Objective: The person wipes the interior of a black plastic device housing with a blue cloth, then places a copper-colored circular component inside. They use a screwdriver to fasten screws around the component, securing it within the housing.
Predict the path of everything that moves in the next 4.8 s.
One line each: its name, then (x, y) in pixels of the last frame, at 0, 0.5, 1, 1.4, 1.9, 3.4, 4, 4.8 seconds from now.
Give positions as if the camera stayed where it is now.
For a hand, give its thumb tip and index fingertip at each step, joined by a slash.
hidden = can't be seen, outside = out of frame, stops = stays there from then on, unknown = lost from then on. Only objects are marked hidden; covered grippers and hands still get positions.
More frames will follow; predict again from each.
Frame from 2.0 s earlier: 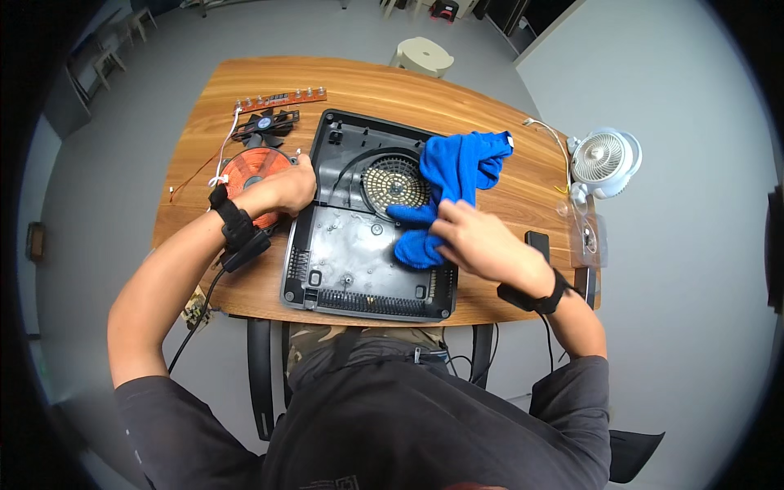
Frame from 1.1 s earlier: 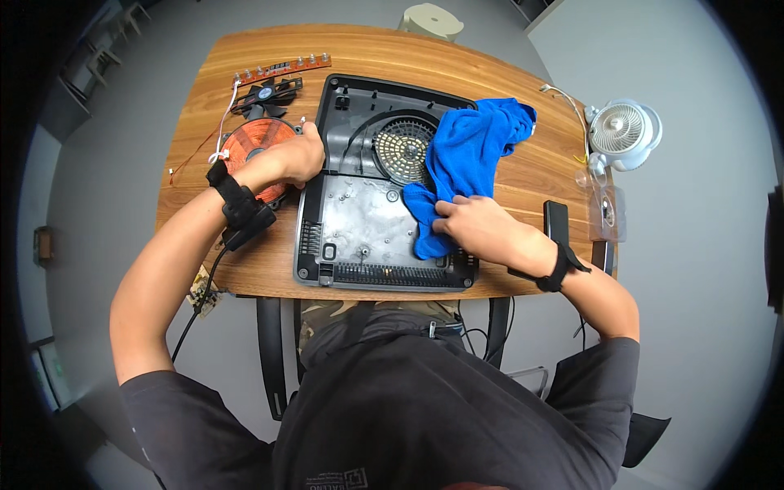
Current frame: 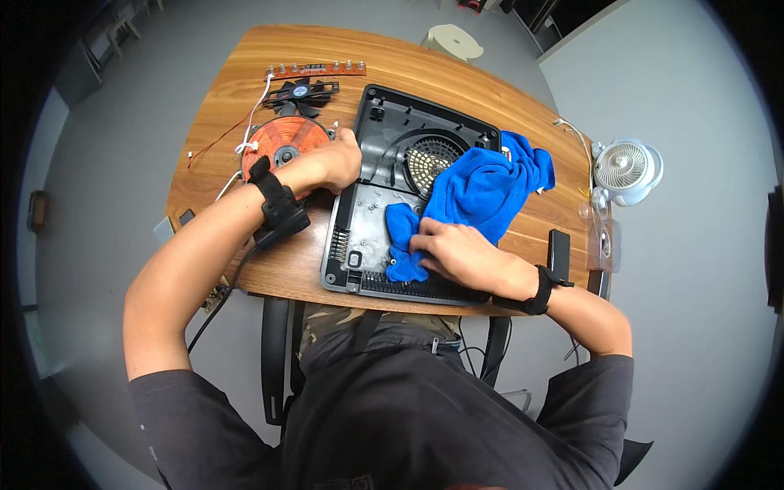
blue cloth: (473, 202) (463, 186) (459, 203) (459, 206) (457, 206) (500, 191) (503, 193) (523, 183)
left hand: (349, 161)/(335, 138) (346, 172)/(340, 140) (346, 165)/(337, 139) (349, 160)/(336, 143) (350, 159)/(332, 144) (346, 157)/(326, 154) (324, 157)/(309, 157) (386, 139)/(366, 110)
right hand: (427, 264)/(413, 250) (373, 210)/(369, 196) (352, 259)/(344, 243) (365, 269)/(345, 264) (399, 273)/(380, 272) (455, 221)/(450, 215) (478, 220)/(466, 196) (533, 196)/(536, 177)

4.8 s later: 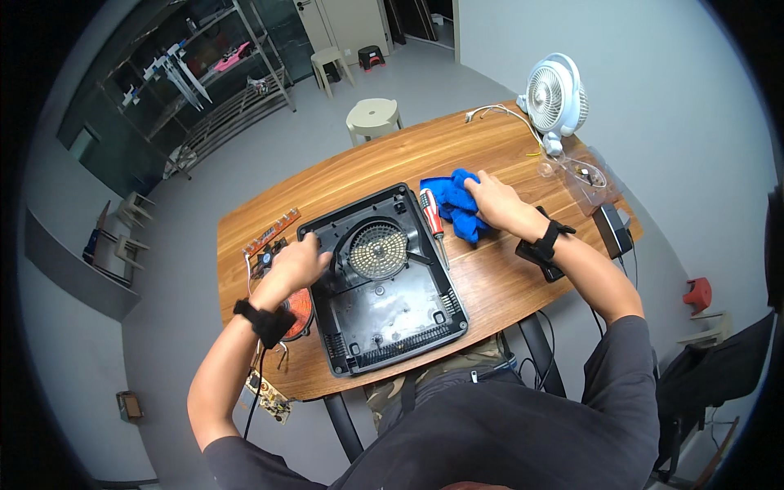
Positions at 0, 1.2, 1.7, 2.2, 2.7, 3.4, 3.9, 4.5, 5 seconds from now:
blue cloth: (457, 203) (453, 208) (448, 205) (451, 208) (451, 208) (452, 208) (451, 222) stops
black plastic housing with vent grille: (383, 279) (364, 276) (322, 267) (324, 257) (363, 260) (367, 270) (371, 274) stops
left hand: (331, 255)/(310, 243) (393, 210)/(369, 216) (286, 209)/(296, 209) (267, 197)/(278, 201) (283, 210)/(299, 219) (298, 249)/(302, 262) (312, 257)/(304, 282) (307, 237)/(300, 223) (310, 232)/(309, 221)
right hand: (478, 204)/(469, 187) (465, 224)/(453, 199) (463, 223)/(452, 198) (464, 226)/(456, 200) (465, 225)/(460, 200) (466, 226)/(458, 199) (415, 203)/(414, 181) (393, 203)/(387, 189) (398, 202)/(396, 190)

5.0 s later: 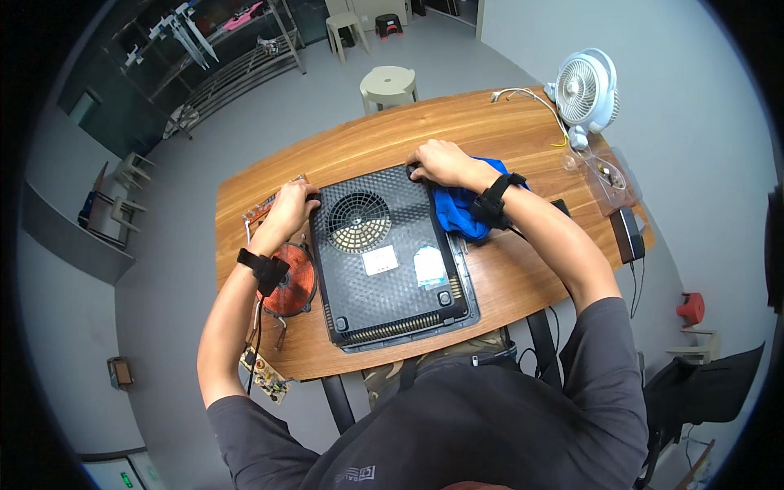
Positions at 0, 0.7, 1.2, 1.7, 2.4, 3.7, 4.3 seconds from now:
blue cloth: (468, 205) (468, 205) (480, 196) (474, 169) (439, 184) (347, 208) (367, 196)
left hand: (316, 203)/(316, 190) (325, 208)/(323, 194) (377, 309)/(383, 244) (377, 312)/(383, 247) (380, 316)/(387, 248) (388, 314)/(394, 242) (390, 313)/(395, 241)
right hand: (414, 178)/(413, 165) (420, 181)/(418, 167) (464, 222)/(451, 193) (471, 155)/(466, 135) (405, 188)/(415, 169) (331, 220)/(324, 203) (336, 213)/(321, 205)

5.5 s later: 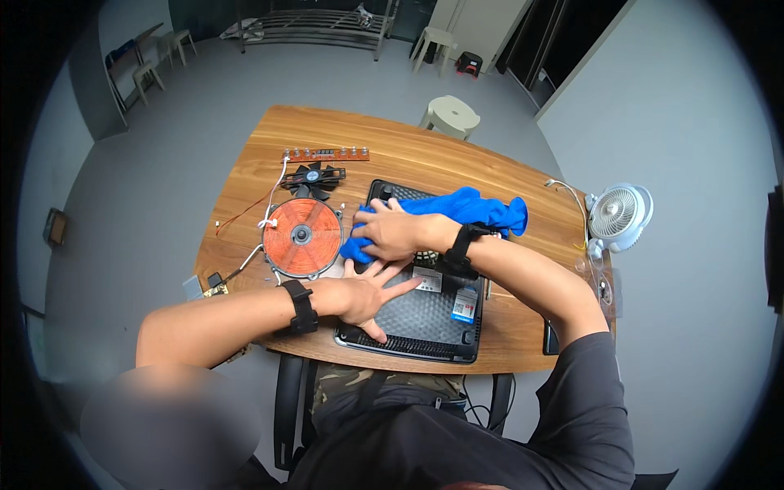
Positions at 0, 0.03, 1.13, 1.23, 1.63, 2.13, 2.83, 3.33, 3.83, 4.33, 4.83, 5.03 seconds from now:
blue cloth: (441, 216) (440, 216) (459, 213) (463, 221) (475, 265) (480, 277) (500, 263) (509, 232) (497, 273) (443, 290) (444, 276) (453, 267)
left hand: (380, 346)/(416, 281) (379, 346)/(416, 281) (385, 333)/(413, 265) stops
right hand: (369, 250)/(358, 235) (367, 257)/(356, 243) (435, 247)/(437, 214) (440, 262)/(440, 229) (458, 329)/(440, 297) (473, 339)/(455, 337) (499, 313)/(493, 306) (491, 263)/(483, 255) (489, 300)/(476, 283) (385, 340)/(360, 326) (353, 305)/(347, 288) (352, 277)/(332, 266)

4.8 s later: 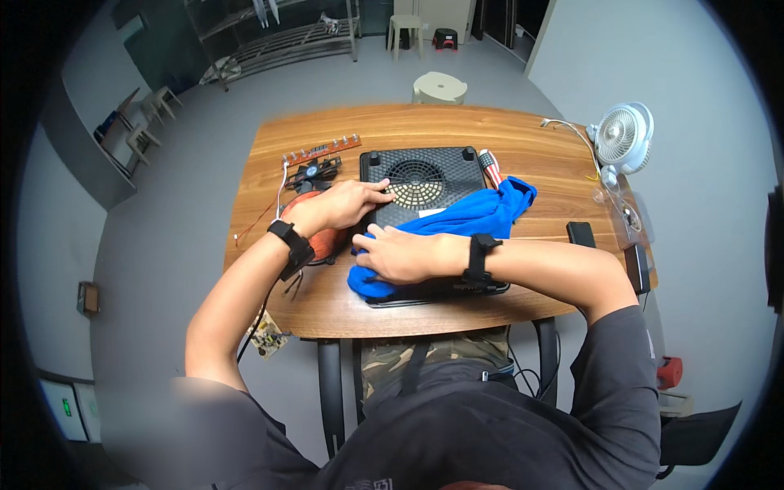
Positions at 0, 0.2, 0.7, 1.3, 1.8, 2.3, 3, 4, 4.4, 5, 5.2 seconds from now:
blue cloth: (451, 225) (456, 214) (511, 201) (556, 193) (561, 184) (570, 189) stops
black plastic housing with vent grille: (428, 218) (428, 218) (428, 218) (428, 218) (428, 218) (430, 220) (428, 222) (409, 199) (363, 192) (311, 188) (318, 173)
left hand: (373, 206)/(394, 194) (358, 204)/(389, 193) (351, 201)/(387, 196) (352, 203)/(386, 195) (352, 204)/(388, 197) (370, 163)/(368, 158) (378, 153)/(362, 152) (464, 124)/(400, 114) (402, 117)/(365, 74) (280, 121)/(278, 74) (262, 103)/(274, 61)
right hand: (374, 278)/(365, 263) (367, 251)/(346, 245) (503, 184)/(481, 171) (546, 205)/(539, 182) (546, 188)/(539, 166) (468, 163)/(465, 145) (464, 162)/(466, 146) (433, 101)/(436, 121) (404, 104)/(397, 133) (394, 166)/(399, 184) (403, 161)/(410, 182)

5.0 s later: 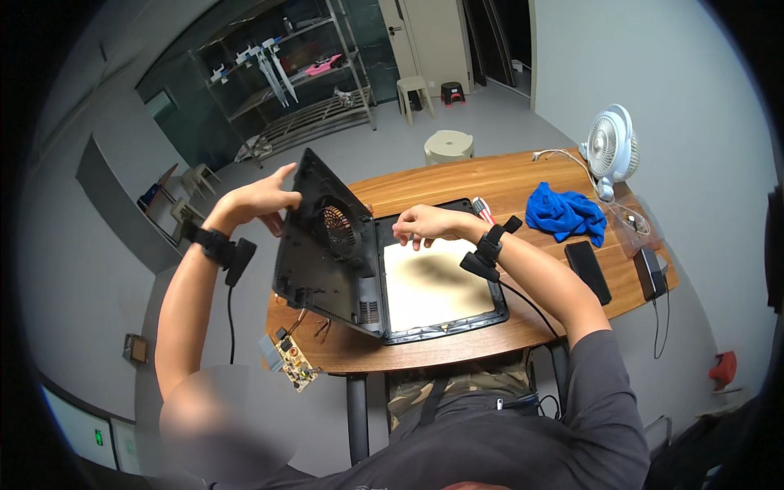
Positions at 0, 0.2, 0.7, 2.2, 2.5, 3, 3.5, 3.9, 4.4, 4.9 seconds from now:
black plastic housing with vent grille: (328, 251) (333, 239) (418, 257) (438, 275) stops
left hand: (295, 204)/(291, 166) (280, 192)/(286, 157) (348, 245)/(343, 204) (378, 275)/(362, 243) (383, 276)/(366, 242) (379, 271)/(363, 240) (365, 258)/(352, 239) (291, 298)/(283, 290) (301, 314)/(293, 303) (272, 332)/(267, 320)
right hand: (393, 226)/(401, 241) (402, 221)/(413, 238) (464, 221)/(475, 228) (480, 240)/(493, 245) (481, 240)/(494, 243) (481, 239)/(491, 242) (483, 238)/(492, 241) (486, 236)/(495, 237) (485, 236)/(495, 237) (482, 231)/(502, 236)

